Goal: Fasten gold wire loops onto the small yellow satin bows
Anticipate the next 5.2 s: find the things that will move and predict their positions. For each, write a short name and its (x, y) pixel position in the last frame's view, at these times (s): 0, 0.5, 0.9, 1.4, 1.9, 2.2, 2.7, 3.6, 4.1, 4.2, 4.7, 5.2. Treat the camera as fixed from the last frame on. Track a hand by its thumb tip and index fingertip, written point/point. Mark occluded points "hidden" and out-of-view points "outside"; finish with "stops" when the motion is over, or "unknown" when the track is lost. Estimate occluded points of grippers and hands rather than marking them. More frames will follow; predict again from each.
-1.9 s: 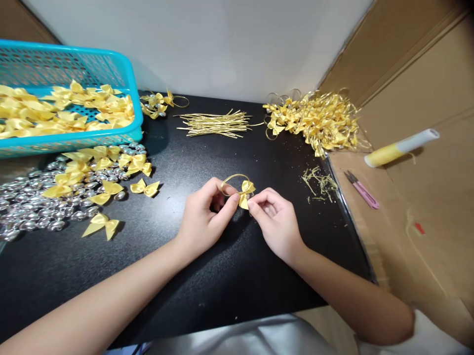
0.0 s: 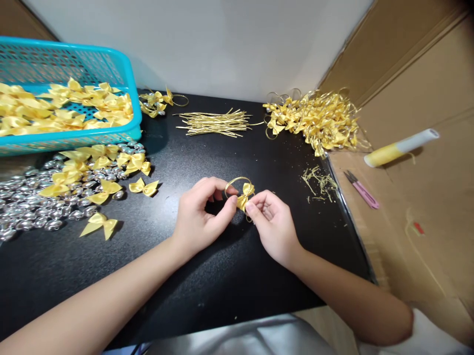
small yellow satin bow: (246, 195) (245, 196) (243, 198) (244, 196) (246, 193) (247, 193) (249, 193) (249, 192) (244, 189) (242, 188) (244, 192) (233, 184)
thin gold cord: (236, 179) (231, 194) (230, 184) (231, 183) (234, 182) (236, 184) (237, 185) (237, 180) (232, 177) (231, 177) (232, 183) (248, 193)
left hand: (234, 198)/(234, 198) (239, 201)/(238, 200) (238, 196)/(236, 203) (239, 195)/(237, 202) (238, 194)/(235, 199) (239, 195)/(236, 199) (238, 194)/(235, 199) (247, 199)/(240, 207) (244, 195)/(235, 204) (243, 194)/(234, 202) (244, 199)/(234, 206) (235, 192)/(228, 197)
right hand: (245, 203)/(249, 210) (245, 206)/(249, 214) (245, 208)/(248, 216) (247, 206)/(250, 213) (248, 204)/(249, 212) (248, 204)/(250, 211) (248, 203)/(249, 211) (248, 201)/(250, 209) (246, 204)/(248, 211) (247, 204)/(248, 214) (246, 205)/(244, 214) (261, 200)/(260, 211)

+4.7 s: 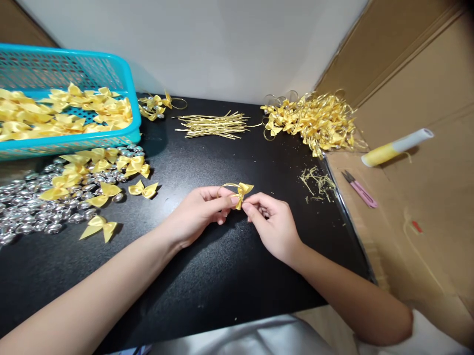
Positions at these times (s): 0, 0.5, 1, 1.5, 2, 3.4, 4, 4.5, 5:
small yellow satin bow: (242, 193) (231, 185) (239, 202) (241, 207) (242, 206) (243, 211) (243, 211) (242, 205) (242, 204)
thin gold cord: (231, 184) (246, 193) (236, 196) (240, 199) (240, 197) (276, 191) (275, 207) (255, 214) (250, 203)
left hand: (243, 199)/(233, 207) (233, 193)/(227, 198) (241, 207)/(235, 213) (244, 210)/(237, 216) (242, 209)/(235, 216) (242, 216)/(235, 220) (242, 214)/(237, 220) (240, 206)/(238, 212) (242, 206)/(238, 213)
right hand: (244, 205)/(243, 215) (260, 201)/(258, 211) (245, 206)/(242, 199) (252, 200)/(248, 206) (255, 202)/(259, 201) (331, 164)/(323, 162) (317, 169)/(313, 176) (245, 209)/(248, 204) (252, 202)/(248, 205)

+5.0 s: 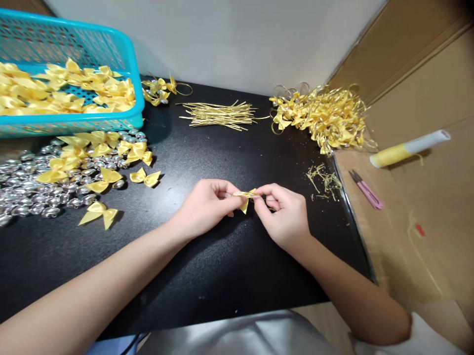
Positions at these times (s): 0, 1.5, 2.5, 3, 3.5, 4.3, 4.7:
small yellow satin bow: (247, 198) (247, 199) (249, 190) (262, 196) (255, 181) (258, 187) (260, 190)
thin gold cord: (255, 197) (283, 181) (278, 186) (291, 174) (264, 168) (259, 176) (260, 175)
left hand: (247, 199)/(242, 207) (245, 195)/(239, 207) (264, 200)/(270, 197) (283, 193)/(276, 196) (261, 150)/(259, 158) (264, 166)/(267, 168) (274, 193)/(269, 202)
right hand: (257, 196)/(253, 199) (338, 160)/(330, 160) (318, 174)/(307, 176) (337, 157)/(323, 162) (273, 178)/(269, 177) (264, 182)/(259, 184) (270, 180)/(263, 175)

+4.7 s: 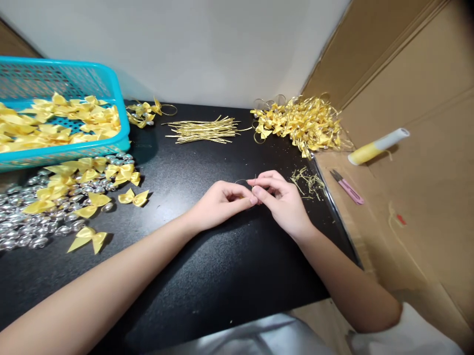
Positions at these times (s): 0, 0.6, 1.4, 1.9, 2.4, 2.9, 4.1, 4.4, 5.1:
small yellow satin bow: (245, 199) (249, 204) (243, 214) (245, 217) (243, 222) (245, 214) (250, 200) stops
thin gold cord: (244, 185) (246, 184) (253, 199) (254, 198) (255, 208) (253, 201) (252, 186) (254, 190) (256, 185)
left hand: (258, 201)/(255, 209) (249, 191)/(252, 202) (246, 199)/(250, 214) (254, 203)/(246, 217) (252, 212)/(247, 225) (252, 202)/(247, 217) (247, 193)/(250, 191) (257, 190)/(258, 183) (254, 188)/(255, 179)
right hand: (253, 188)/(247, 185) (253, 188)/(252, 194) (257, 186)/(249, 184) (259, 191)/(256, 197) (259, 201)/(259, 209) (252, 198)/(253, 197) (256, 189)/(255, 192) (257, 184)/(257, 188) (263, 176)/(263, 178)

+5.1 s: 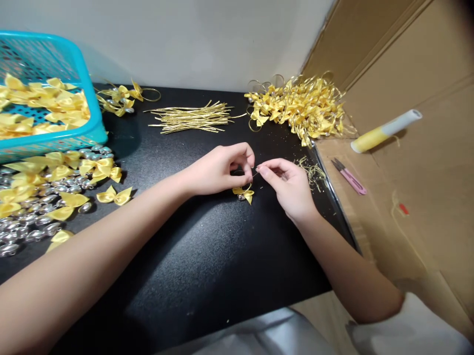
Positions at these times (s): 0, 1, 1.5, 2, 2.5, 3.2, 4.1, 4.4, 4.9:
small yellow satin bow: (244, 193) (245, 194) (245, 195) (244, 197) (245, 198) (248, 205) stops
thin gold cord: (252, 177) (251, 178) (253, 176) (254, 174) (255, 174) (258, 177) (254, 192) (251, 195) (249, 198)
left hand: (249, 181)/(250, 171) (244, 184)/(238, 178) (242, 185)/(236, 179) (243, 188)/(237, 181) (243, 188)/(240, 183) (250, 195)/(244, 190) (251, 199)/(246, 191) (251, 199)/(242, 186) (246, 197)/(245, 184)
right hand: (259, 168)/(259, 170) (264, 161)/(270, 161) (271, 157)/(277, 157) (274, 153)/(279, 154) (276, 152)/(282, 153) (277, 151)/(282, 151) (262, 188)/(253, 181) (254, 197)/(252, 195) (250, 199)/(251, 200)

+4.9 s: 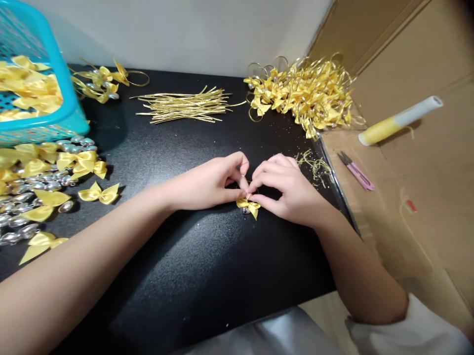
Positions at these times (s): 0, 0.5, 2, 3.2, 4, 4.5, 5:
small yellow satin bow: (250, 205) (250, 206) (252, 210) (253, 213) stops
thin gold cord: (249, 195) (248, 196) hidden (255, 193) (262, 179) stops
pink thread snips: (356, 172) (356, 172) (356, 172) (356, 172) (354, 169) (320, 186) (275, 207)
left hand: (246, 194)/(244, 180) (247, 198)/(244, 181) (251, 199)/(247, 189) (251, 200)/(245, 197) (253, 211)/(256, 210) (253, 204)/(260, 205) (249, 205)/(260, 207)
right hand: (250, 196)/(251, 197) (250, 196)/(251, 197) (252, 188)/(252, 192) (256, 177)/(258, 182) (344, 172)/(352, 169) (326, 184)/(315, 188) (273, 208)/(276, 214)

